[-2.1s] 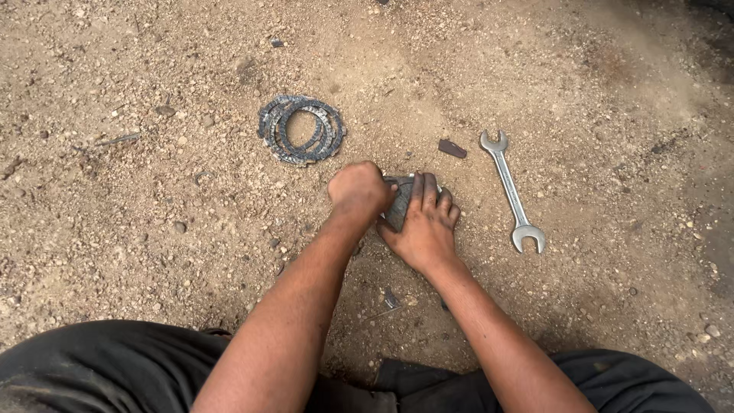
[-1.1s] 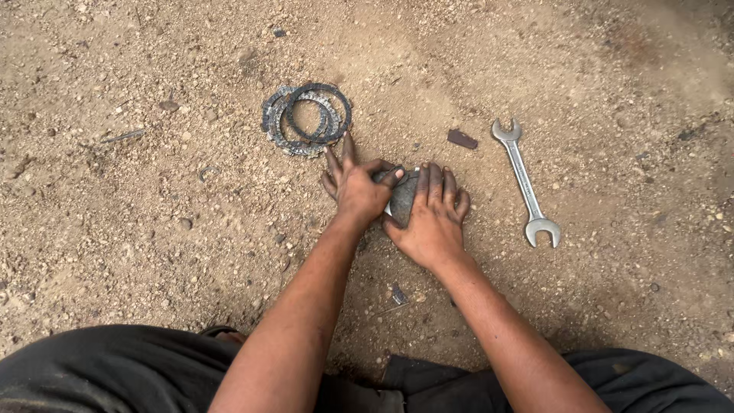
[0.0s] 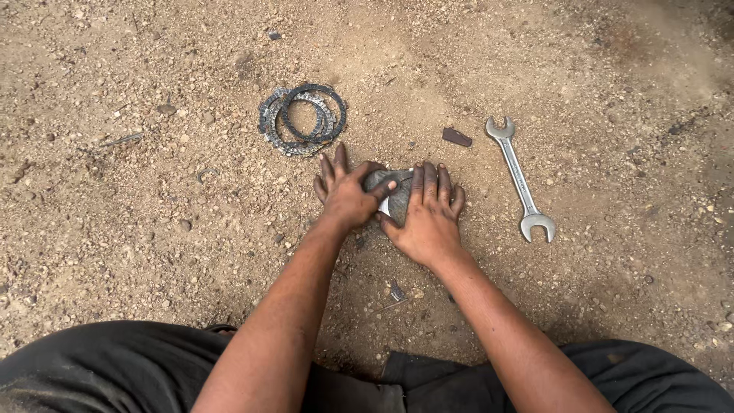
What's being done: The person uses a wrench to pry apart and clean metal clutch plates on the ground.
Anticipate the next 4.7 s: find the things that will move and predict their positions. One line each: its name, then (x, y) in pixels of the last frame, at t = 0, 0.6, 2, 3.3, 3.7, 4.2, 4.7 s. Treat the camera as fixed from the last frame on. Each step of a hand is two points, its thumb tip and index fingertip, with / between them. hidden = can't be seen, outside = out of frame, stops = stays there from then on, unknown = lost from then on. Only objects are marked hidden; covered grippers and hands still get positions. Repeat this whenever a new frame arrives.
left hand: (393, 191)/(384, 170) (395, 198)/(382, 160) (389, 204)/(390, 166) (395, 194)/(393, 166) (401, 191)/(400, 169) (390, 204)/(396, 175) (393, 200)/(397, 169)

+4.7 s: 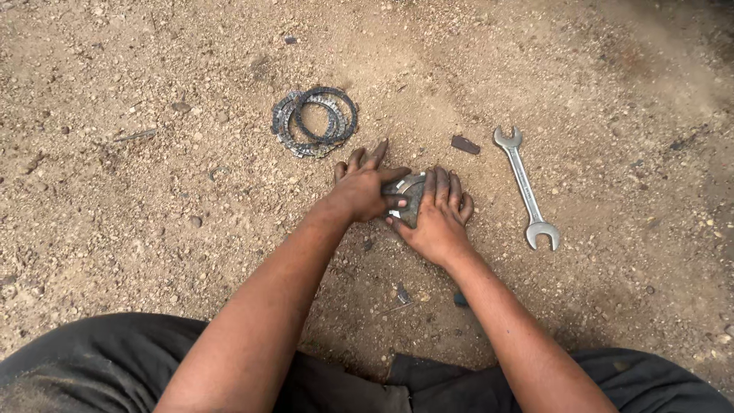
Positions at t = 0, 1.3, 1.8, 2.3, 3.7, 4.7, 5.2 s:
left hand: (406, 202)/(411, 172) (409, 190)/(412, 171) (409, 196)/(413, 165) (405, 195)/(407, 160) (404, 201)/(408, 164) (402, 186)/(395, 153) (409, 189)/(407, 155)

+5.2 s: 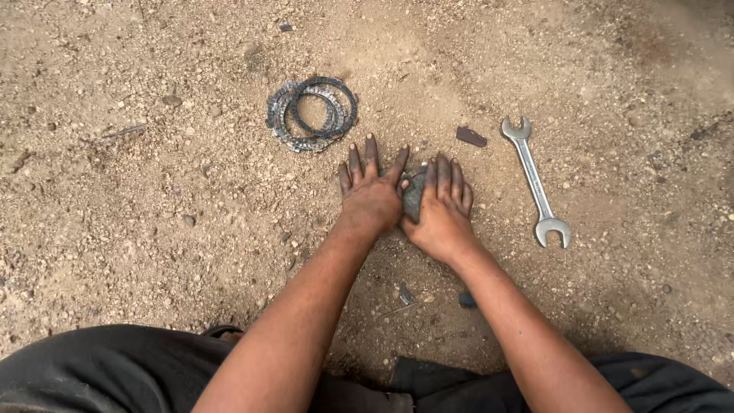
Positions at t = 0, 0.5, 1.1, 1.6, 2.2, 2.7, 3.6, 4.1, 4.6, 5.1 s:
left hand: (409, 183)/(406, 148) (413, 173)/(411, 144) (407, 176)/(403, 143) (410, 173)/(404, 138) (413, 193)/(403, 134) (409, 172)/(397, 132) (408, 205)/(394, 146) (399, 195)/(361, 138) (382, 206)/(335, 140) (393, 201)/(353, 139)
right hand: (396, 220)/(438, 162) (396, 221)/(438, 163) (393, 221)/(434, 160) (399, 211)/(444, 147) (397, 220)/(438, 153) (400, 216)/(443, 154) (402, 229)/(433, 163) (387, 228)/(424, 161) (393, 231)/(432, 168) (391, 231)/(436, 169)

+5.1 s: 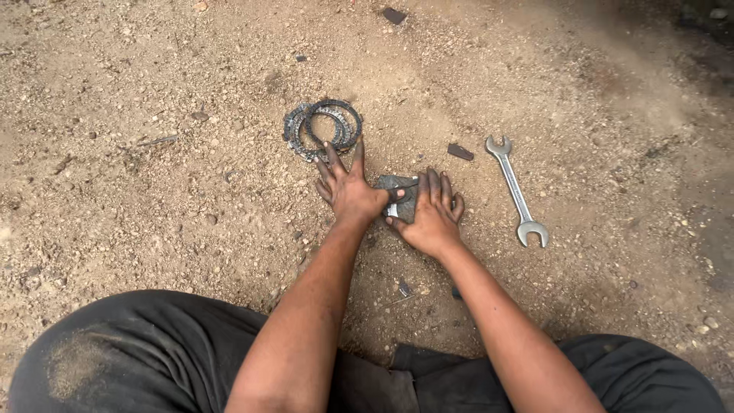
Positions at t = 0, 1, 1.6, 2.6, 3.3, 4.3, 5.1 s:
left hand: (390, 195)/(356, 140) (401, 186)/(393, 176) (405, 174)/(411, 139) (410, 165)/(421, 132) (404, 176)/(407, 147) (403, 174)/(406, 148) (401, 182)/(403, 156)
right hand: (388, 223)/(428, 170) (389, 219)/(431, 171) (381, 228)/(427, 169) (377, 227)/(423, 168) (380, 224)/(427, 166) (387, 226)/(435, 167) (382, 238)/(423, 168)

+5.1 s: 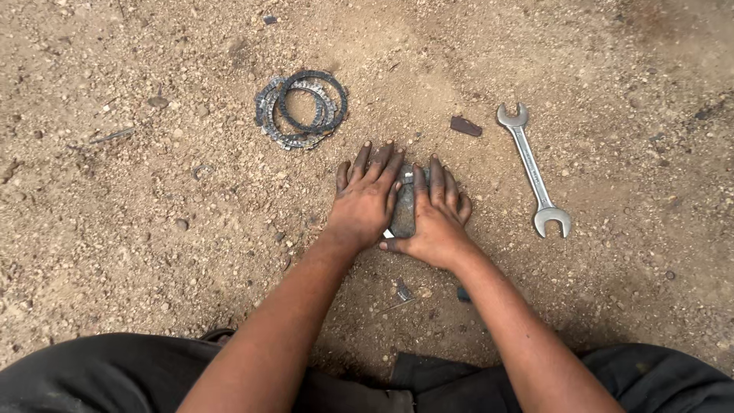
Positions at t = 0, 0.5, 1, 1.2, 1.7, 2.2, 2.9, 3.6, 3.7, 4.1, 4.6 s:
thin metal clutch plate: (401, 205) (399, 207) (398, 207) (400, 206) (395, 210) (397, 209) (395, 211) (391, 216) (391, 213) (398, 212) (397, 211)
left hand: (398, 186)/(400, 154) (390, 176)/(387, 141) (396, 175)/(397, 142) (389, 187)/(388, 153) (385, 193)/(382, 157) (389, 194)/(383, 159) (391, 191)/(388, 155) (392, 186)/(385, 149) (393, 188)/(388, 149) (393, 186)/(393, 153) (394, 191)/(394, 157)
right hand: (380, 251)/(424, 165) (376, 250)/(422, 164) (371, 247)/(417, 167) (374, 247)/(422, 163) (376, 249)/(420, 166) (378, 247)/(424, 166) (372, 254)/(419, 172) (369, 258)/(409, 178) (369, 254)/(412, 173) (378, 253)/(420, 174) (375, 249)/(421, 174)

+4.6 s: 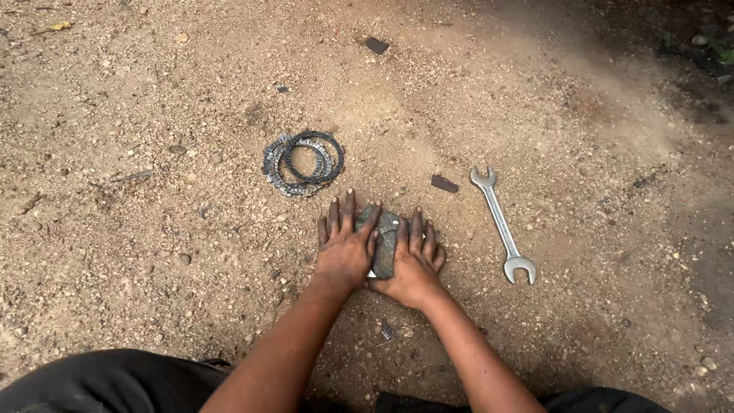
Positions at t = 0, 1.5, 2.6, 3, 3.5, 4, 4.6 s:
left hand: (381, 233)/(382, 203) (373, 221)/(374, 197) (378, 216)/(372, 190) (383, 214)/(374, 180) (382, 216)/(370, 185) (368, 225)/(358, 193) (371, 222)/(364, 187)

